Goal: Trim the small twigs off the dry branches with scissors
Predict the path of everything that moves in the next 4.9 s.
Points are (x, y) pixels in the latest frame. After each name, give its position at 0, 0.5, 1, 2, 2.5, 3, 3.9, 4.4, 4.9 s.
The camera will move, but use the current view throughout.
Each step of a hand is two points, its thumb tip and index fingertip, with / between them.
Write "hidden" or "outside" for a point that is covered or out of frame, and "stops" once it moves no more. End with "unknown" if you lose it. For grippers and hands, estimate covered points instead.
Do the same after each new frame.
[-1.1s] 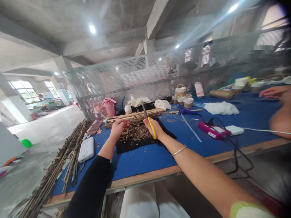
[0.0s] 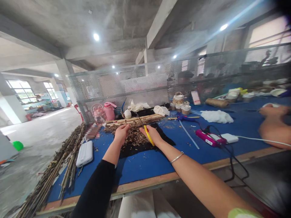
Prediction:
yellow-handled scissors: (146, 129) (149, 126) (145, 129) (142, 133) stops
short dry branch with twigs: hidden hidden (132, 133) (137, 134) (140, 139) stops
left hand: (130, 126)/(130, 126) (127, 130)/(131, 128) (128, 130)/(129, 127) (136, 134)/(137, 133) (138, 135)/(140, 134) (138, 136)/(141, 134) (138, 136)/(140, 134) stops
right hand: (140, 130)/(146, 133) (141, 129)/(145, 132) (139, 136)/(142, 133) (137, 137)/(142, 133) (137, 136)/(142, 135) (136, 136)/(142, 137) (136, 137)/(142, 136) stops

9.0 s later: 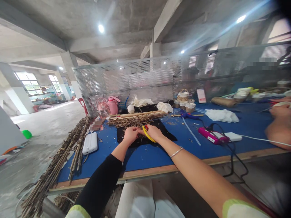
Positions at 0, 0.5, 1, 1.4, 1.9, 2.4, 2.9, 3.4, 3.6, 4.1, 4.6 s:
left hand: (141, 131)/(142, 131) (140, 129)/(141, 130) (141, 129)/(142, 131) (140, 130)/(141, 131) (139, 128)/(140, 130) (140, 128)/(141, 129) (139, 127)/(140, 128) (138, 127)/(139, 128) (138, 126)/(140, 127) (138, 127)/(139, 127) (136, 129)/(136, 125)

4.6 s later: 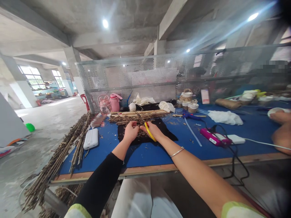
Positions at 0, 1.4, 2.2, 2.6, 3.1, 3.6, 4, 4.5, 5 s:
left hand: (137, 127)/(137, 123) (139, 126)/(139, 122) (142, 128)/(142, 125) (142, 129)/(145, 125) (140, 127)/(142, 126) stops

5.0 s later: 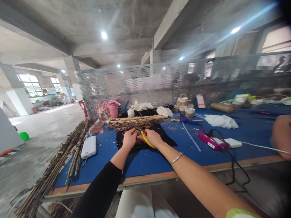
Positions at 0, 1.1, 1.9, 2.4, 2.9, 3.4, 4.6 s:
left hand: (138, 132)/(140, 132) (140, 135)/(141, 136) (139, 133)/(141, 135) (138, 133)/(139, 137) (138, 134)/(139, 138) (139, 132)/(140, 136) (138, 132)/(140, 134)

